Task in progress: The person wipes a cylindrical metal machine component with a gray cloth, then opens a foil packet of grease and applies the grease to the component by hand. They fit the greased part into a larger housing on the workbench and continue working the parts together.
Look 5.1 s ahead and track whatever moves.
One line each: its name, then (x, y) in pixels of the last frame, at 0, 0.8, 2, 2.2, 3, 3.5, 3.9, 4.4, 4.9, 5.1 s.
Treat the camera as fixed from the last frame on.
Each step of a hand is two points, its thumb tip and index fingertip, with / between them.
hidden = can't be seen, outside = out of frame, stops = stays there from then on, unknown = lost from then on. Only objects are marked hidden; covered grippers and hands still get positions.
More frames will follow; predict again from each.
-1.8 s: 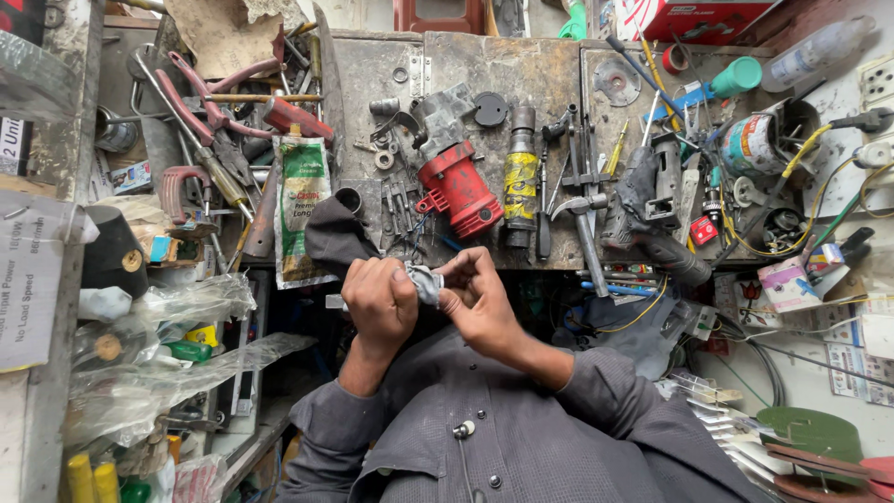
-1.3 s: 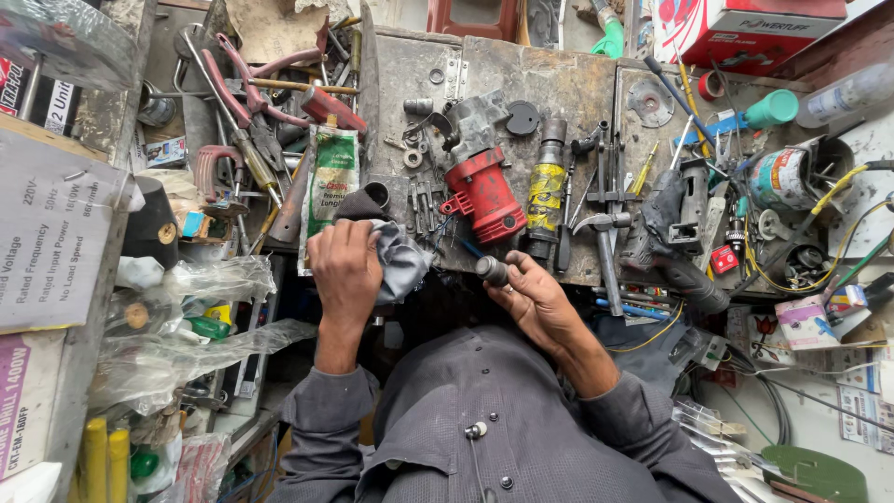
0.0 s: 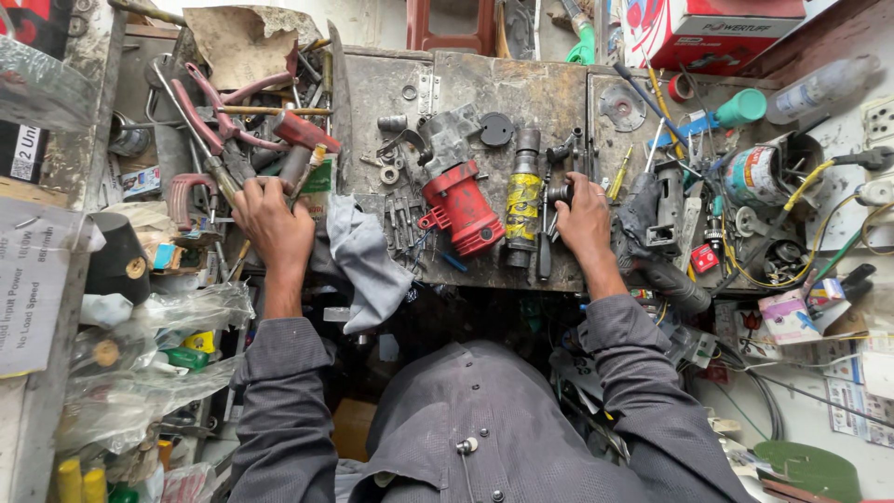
light gray cloth: (367, 265) (367, 265) (367, 265) (367, 265) (399, 239) (687, 323) (728, 379) (697, 363) hidden hidden
small metal cylindrical part: (559, 193) (564, 171) stops
green and white grease packet: (313, 179) (440, 215) (485, 229) (488, 231) (504, 223) (484, 233) (482, 231) stops
left hand: (301, 203)/(286, 190) (425, 199)/(404, 181) (461, 276)/(474, 290) (462, 277)/(474, 293) (468, 280)/(475, 291) (453, 275)/(462, 286) stops
right hand: (559, 203)/(570, 175) (444, 254)/(435, 236) (474, 271)/(464, 281) (475, 277)/(466, 284) (417, 251)/(419, 241) (835, 331)/(801, 324) (782, 384)/(787, 385) (742, 378)/(754, 376) (660, 265)/(683, 259) (621, 227)/(645, 223)

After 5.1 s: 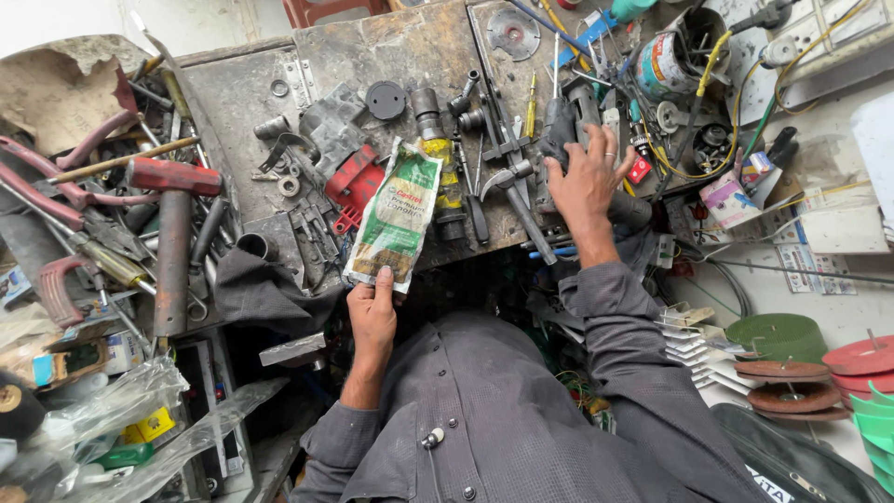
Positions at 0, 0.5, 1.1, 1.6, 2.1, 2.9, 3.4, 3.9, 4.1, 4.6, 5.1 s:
green and white grease packet: (395, 217) (390, 209) (388, 206) (390, 209) (399, 212) (412, 223) (415, 240) (424, 245) (420, 214) (419, 222) (420, 231)
dark gray rag: (559, 133) (629, 154) (487, 300) hidden hidden hidden hidden hidden hidden hidden hidden
left hand: (386, 269)/(400, 277) (379, 259)/(396, 265) (376, 250)/(394, 257) (378, 258)/(395, 261) (398, 268)/(416, 275) (403, 284)/(414, 302) (402, 304)/(406, 333) (405, 314)/(412, 326) (405, 286)/(412, 308) (404, 288)/(413, 305) (400, 290)/(415, 292)
right hand: (545, 160)/(566, 148) (711, 132)/(702, 117) (524, 301)/(513, 305) (468, 267)/(466, 260) (424, 273)/(411, 278) (421, 240)/(415, 238) (434, 220)/(427, 218) (456, 191)/(448, 189) (417, 244)/(410, 241) (401, 265)/(400, 260) (411, 256)/(407, 251)

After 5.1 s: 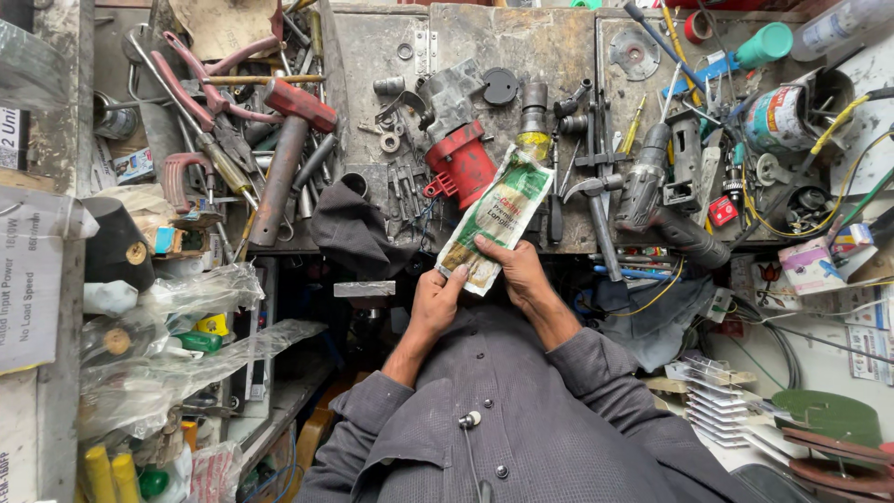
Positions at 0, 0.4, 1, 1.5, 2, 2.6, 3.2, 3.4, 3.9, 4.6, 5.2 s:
green and white grease packet: (496, 219) (495, 236) (515, 240) (521, 211) (508, 224) (518, 240) (524, 218) (527, 227) (518, 241) (512, 244) (492, 247)
left hand: (464, 269)/(475, 276) (462, 291)/(472, 300) (472, 295)/(483, 300) (465, 259)/(476, 260) (462, 273)/(470, 276) (469, 289)/(480, 288) (466, 272)/(469, 279) (470, 279)/(477, 277) (468, 287)/(475, 285) (473, 285)/(475, 295) (451, 285)/(459, 287)
right hand: (481, 241)/(476, 236) (505, 222)/(500, 220) (552, 196)/(546, 192) (486, 244)/(482, 232) (480, 235)/(480, 228) (539, 192)/(538, 188) (475, 243)/(473, 241) (490, 228)/(490, 224) (514, 214)/(509, 209) (526, 197)/(525, 192) (517, 219)/(509, 214)

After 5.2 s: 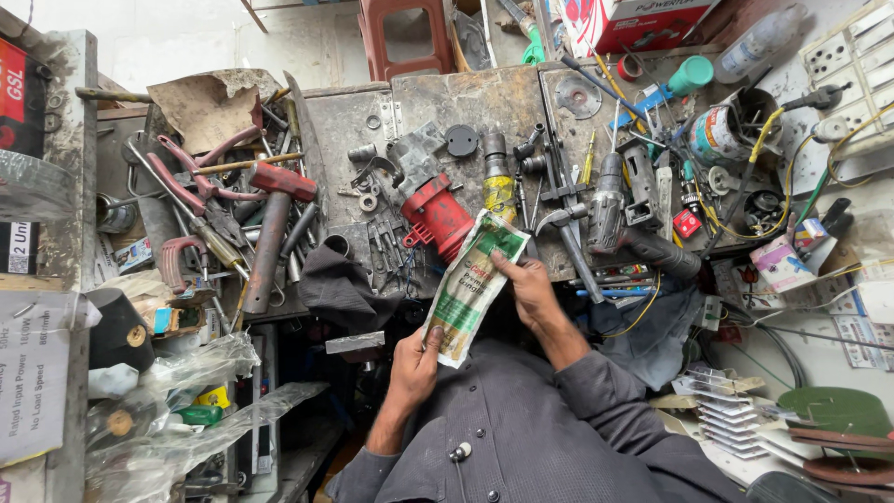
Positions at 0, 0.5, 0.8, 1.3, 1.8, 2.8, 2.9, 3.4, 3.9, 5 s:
green and white grease packet: (474, 286) (481, 282) (456, 309) (463, 311) (464, 309) (447, 266) (432, 257) (315, 286) (311, 290) (322, 281)
left hand: (439, 328)/(447, 329) (452, 333)/(433, 304) (447, 304)/(436, 276) (456, 291)/(463, 280) (456, 277)/(461, 266) (433, 269)/(432, 270) (421, 255)/(417, 254) (307, 237)/(285, 216) (311, 244)/(262, 221) (507, 218)/(472, 164)
right hand: (494, 257)/(487, 253) (510, 240)/(506, 229) (465, 296)/(461, 286) (475, 291)/(472, 286) (475, 275)/(476, 271) (506, 275)/(480, 255) (525, 266)/(494, 250) (578, 261)/(542, 245) (579, 271)/(551, 255) (612, 290)/(580, 264)

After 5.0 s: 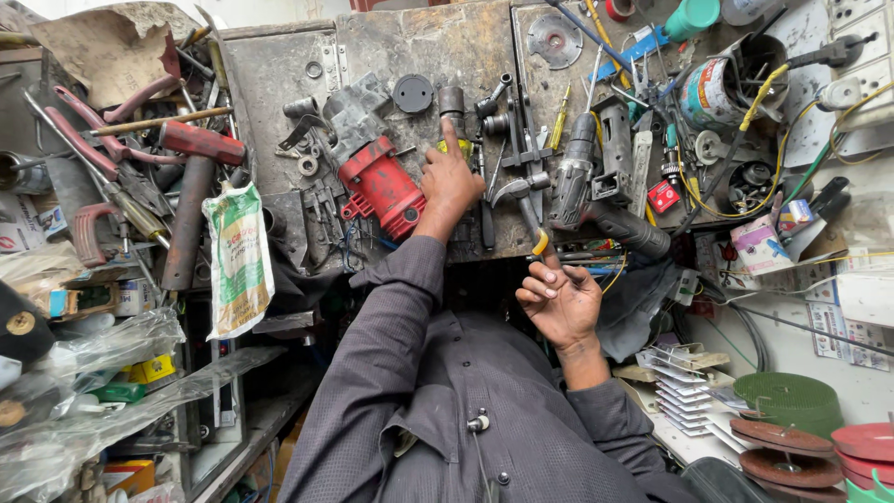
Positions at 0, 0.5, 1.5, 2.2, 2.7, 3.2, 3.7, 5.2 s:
metal cylinder housing with yellow label: (454, 147) (458, 151) (481, 180) (492, 193) (488, 196) (486, 194) (484, 192) (472, 130)
left hand: (475, 180)/(437, 118) (469, 116)/(473, 121) (466, 151)/(480, 154) (481, 165)/(466, 174) (478, 165)/(469, 175) (475, 164)/(485, 167) (474, 161)/(484, 165) (459, 156)/(450, 116)
right hand: (572, 268)/(541, 237) (585, 265)/(554, 211) (517, 259)/(508, 209) (548, 268)/(516, 223) (490, 278)/(511, 233) (508, 273)/(517, 232) (494, 281)/(511, 233) (493, 148)/(487, 127)

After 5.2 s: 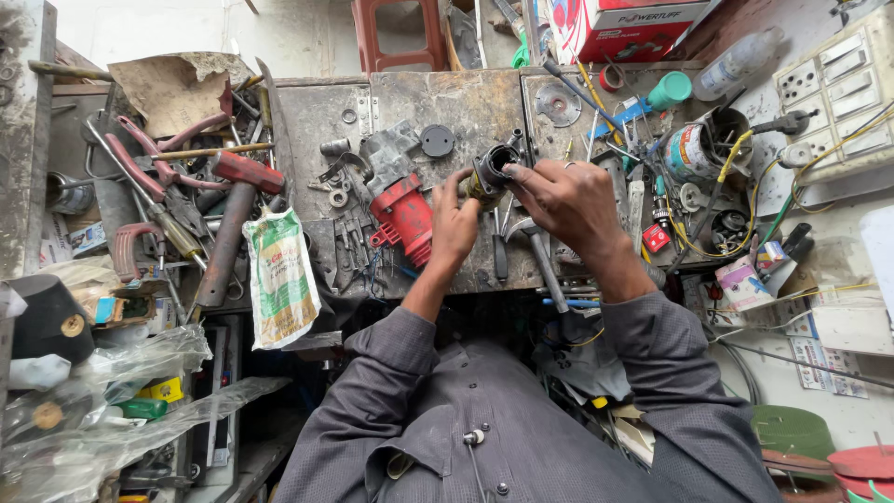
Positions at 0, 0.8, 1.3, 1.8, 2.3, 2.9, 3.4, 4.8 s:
green and white grease packet: (281, 278) (281, 278) (281, 278) (287, 255) (342, 271) (398, 285) (401, 314) (408, 333)
left hand: (476, 197)/(468, 163) (511, 200)/(473, 158) (442, 264)/(418, 232) (297, 263)/(250, 250) (307, 298)/(302, 294) (378, 315)/(381, 299) (363, 339)/(361, 339) (407, 288)/(412, 274)
right hand: (514, 188)/(510, 169) (522, 197)/(539, 163) (568, 230)/(564, 186) (530, 271)/(523, 244) (407, 273)/(421, 230) (393, 294)/(408, 256) (440, 269)/(468, 238) (435, 279)/(457, 240)

